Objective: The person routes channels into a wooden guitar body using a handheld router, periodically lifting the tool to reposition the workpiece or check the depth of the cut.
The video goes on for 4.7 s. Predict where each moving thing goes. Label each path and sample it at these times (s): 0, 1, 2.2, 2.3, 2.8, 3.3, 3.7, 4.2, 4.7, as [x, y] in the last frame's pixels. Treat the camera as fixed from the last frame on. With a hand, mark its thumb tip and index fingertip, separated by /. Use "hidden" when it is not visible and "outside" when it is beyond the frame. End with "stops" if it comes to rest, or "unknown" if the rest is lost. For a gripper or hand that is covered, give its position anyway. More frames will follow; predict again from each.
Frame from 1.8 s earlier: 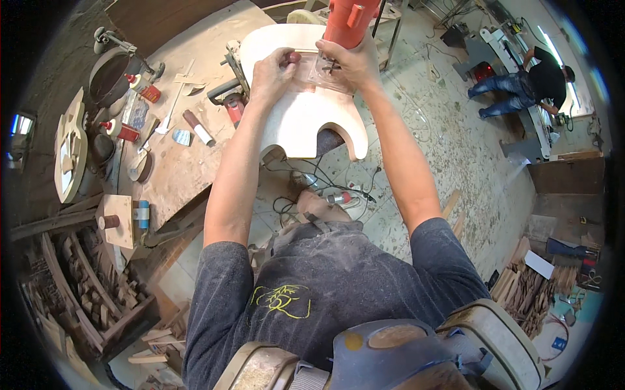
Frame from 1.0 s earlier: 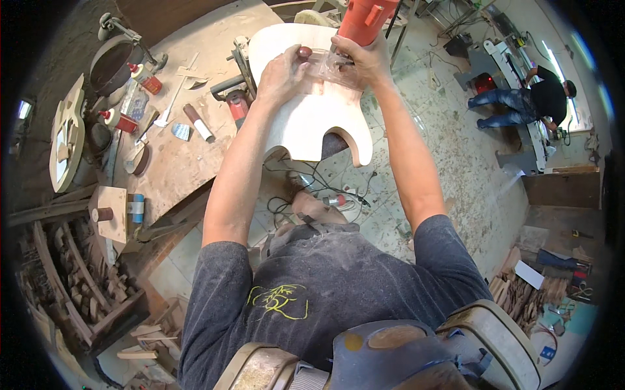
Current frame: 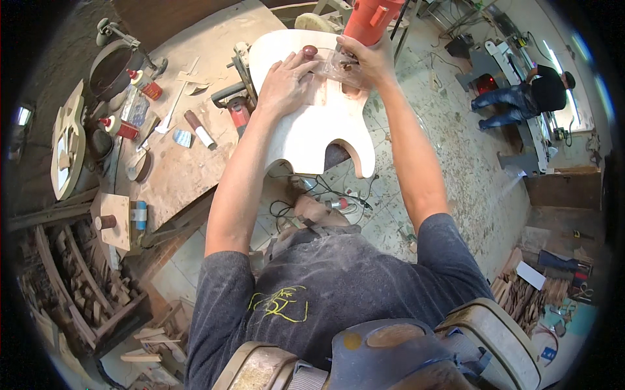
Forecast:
orange handheld router with clear base: [360, 32] [363, 34] [371, 31] [372, 31] [376, 31] [382, 31] [386, 31] [389, 33] [392, 35]
right hand: [339, 38]/[350, 33] [342, 38]/[353, 29] [349, 35]/[359, 28] [351, 35]/[361, 28] [357, 34]/[366, 29] [361, 34]/[369, 30] [365, 34]/[372, 33] [368, 36]/[375, 35] [371, 38]/[379, 36]

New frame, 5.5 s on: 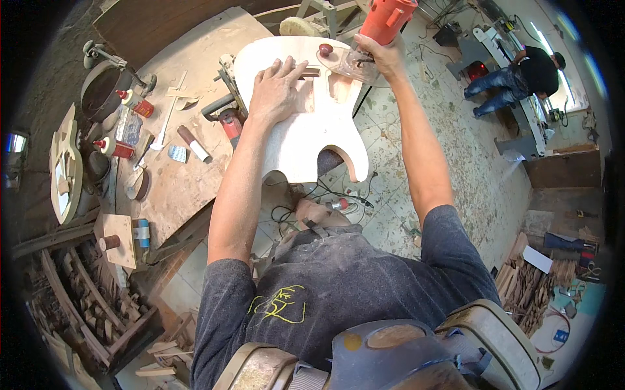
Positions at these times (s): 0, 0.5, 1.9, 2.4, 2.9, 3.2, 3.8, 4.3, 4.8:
orange handheld router with clear base: [378, 32] [374, 30] [362, 27] [359, 30] [353, 30] [346, 30] [342, 36] stops
left hand: [291, 83]/[304, 62] [291, 84]/[304, 62] [296, 85]/[301, 62] [296, 84]/[301, 59] [289, 84]/[292, 63] [288, 78]/[282, 58] [298, 77]/[281, 58] [290, 75]/[278, 61] [291, 73]/[283, 63]
right hand: [356, 37]/[364, 35] [354, 35]/[361, 32] [342, 34]/[350, 30] [338, 36]/[346, 29] [333, 37]/[342, 32] [327, 37]/[337, 31] [320, 44]/[332, 35] [318, 52]/[330, 41] [320, 48]/[330, 40]

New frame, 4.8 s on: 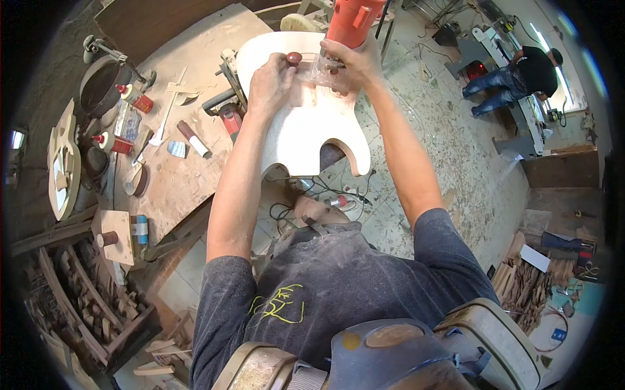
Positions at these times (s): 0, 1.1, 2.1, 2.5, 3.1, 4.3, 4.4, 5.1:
orange handheld router with clear base: [345, 35] [344, 32] [343, 36] [343, 38] [342, 40] [346, 45] stops
right hand: [323, 44]/[333, 37] [323, 39]/[332, 33] [320, 46]/[329, 37] [322, 46]/[331, 37] [321, 50]/[330, 40] [323, 57]/[333, 43] stops

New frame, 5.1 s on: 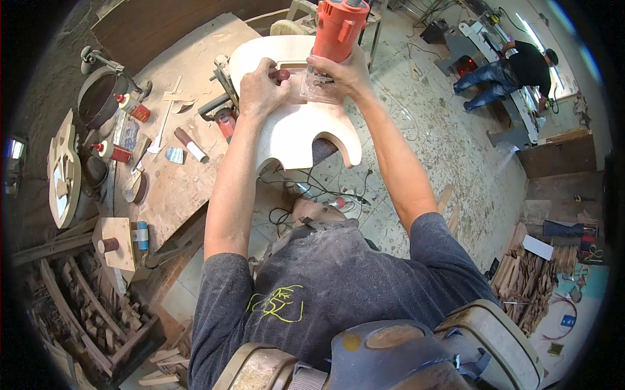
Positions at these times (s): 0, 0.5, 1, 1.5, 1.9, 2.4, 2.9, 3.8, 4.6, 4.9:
orange handheld router with clear base: [333, 47] [334, 47] [335, 50] [338, 52] [344, 54] [349, 54] [353, 54] [359, 53] stops
left hand: [285, 80]/[275, 67] [285, 82]/[276, 68] [286, 83]/[278, 69] [288, 85]/[281, 70] [290, 84]/[284, 71] [294, 84]/[289, 72] [297, 84]/[291, 72] [302, 84]/[293, 70] [307, 89]/[299, 72] [310, 88]/[299, 67]
right hand: [311, 59]/[320, 48] [312, 61]/[320, 47] [312, 64]/[322, 50] [316, 66]/[325, 53] [321, 66]/[330, 57] [326, 67]/[333, 60] [329, 66]/[337, 60] [336, 64]/[342, 59] [339, 60]/[344, 54] [338, 58]/[344, 53]

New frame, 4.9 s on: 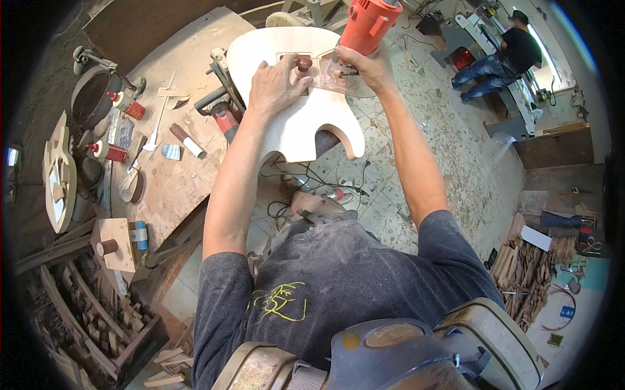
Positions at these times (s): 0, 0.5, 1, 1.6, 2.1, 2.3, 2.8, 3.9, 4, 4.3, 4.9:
orange handheld router with clear base: [360, 40] [360, 37] [362, 35] [362, 34] [362, 31] [362, 31] [361, 29] [362, 26] [362, 25] [363, 24] [364, 20]
left hand: [308, 80]/[297, 59] [307, 78]/[299, 59] [309, 81]/[307, 73] [308, 80]/[307, 70] stops
right hand: [338, 49]/[343, 44] [339, 46]/[344, 43] [341, 44]/[346, 41] [341, 41]/[347, 37] [341, 38]/[348, 35] [342, 37]/[348, 33] [342, 35]/[349, 31] [342, 33]/[351, 21] [342, 33]/[350, 20] [343, 29]/[351, 25] [343, 26]/[350, 23]

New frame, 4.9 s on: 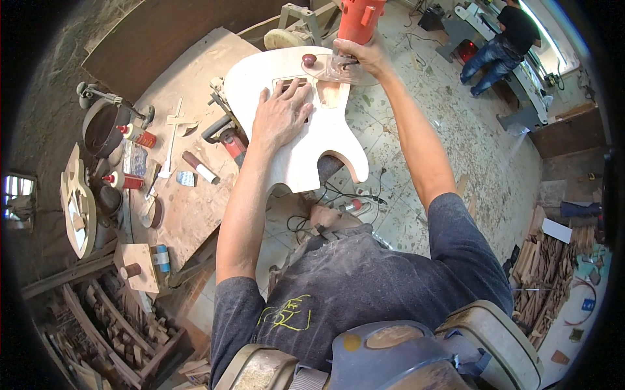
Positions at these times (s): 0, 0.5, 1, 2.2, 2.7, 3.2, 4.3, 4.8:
orange handheld router with clear base: [355, 32] [350, 30] [346, 29] [338, 29] [335, 30] [332, 30] [325, 34] [322, 35]
left hand: [307, 106]/[305, 86] [307, 107]/[304, 85] [307, 107]/[304, 85] [307, 107]/[297, 85] [307, 107]/[294, 86] [307, 106]/[289, 82] [307, 104]/[287, 85] [305, 103]/[284, 84]
right hand: [334, 42]/[342, 37] [331, 40]/[338, 33] [328, 39]/[335, 30] [321, 40]/[328, 32] [318, 41]/[325, 33] [315, 43]/[323, 35] [307, 48]/[315, 35] [303, 50]/[312, 32]

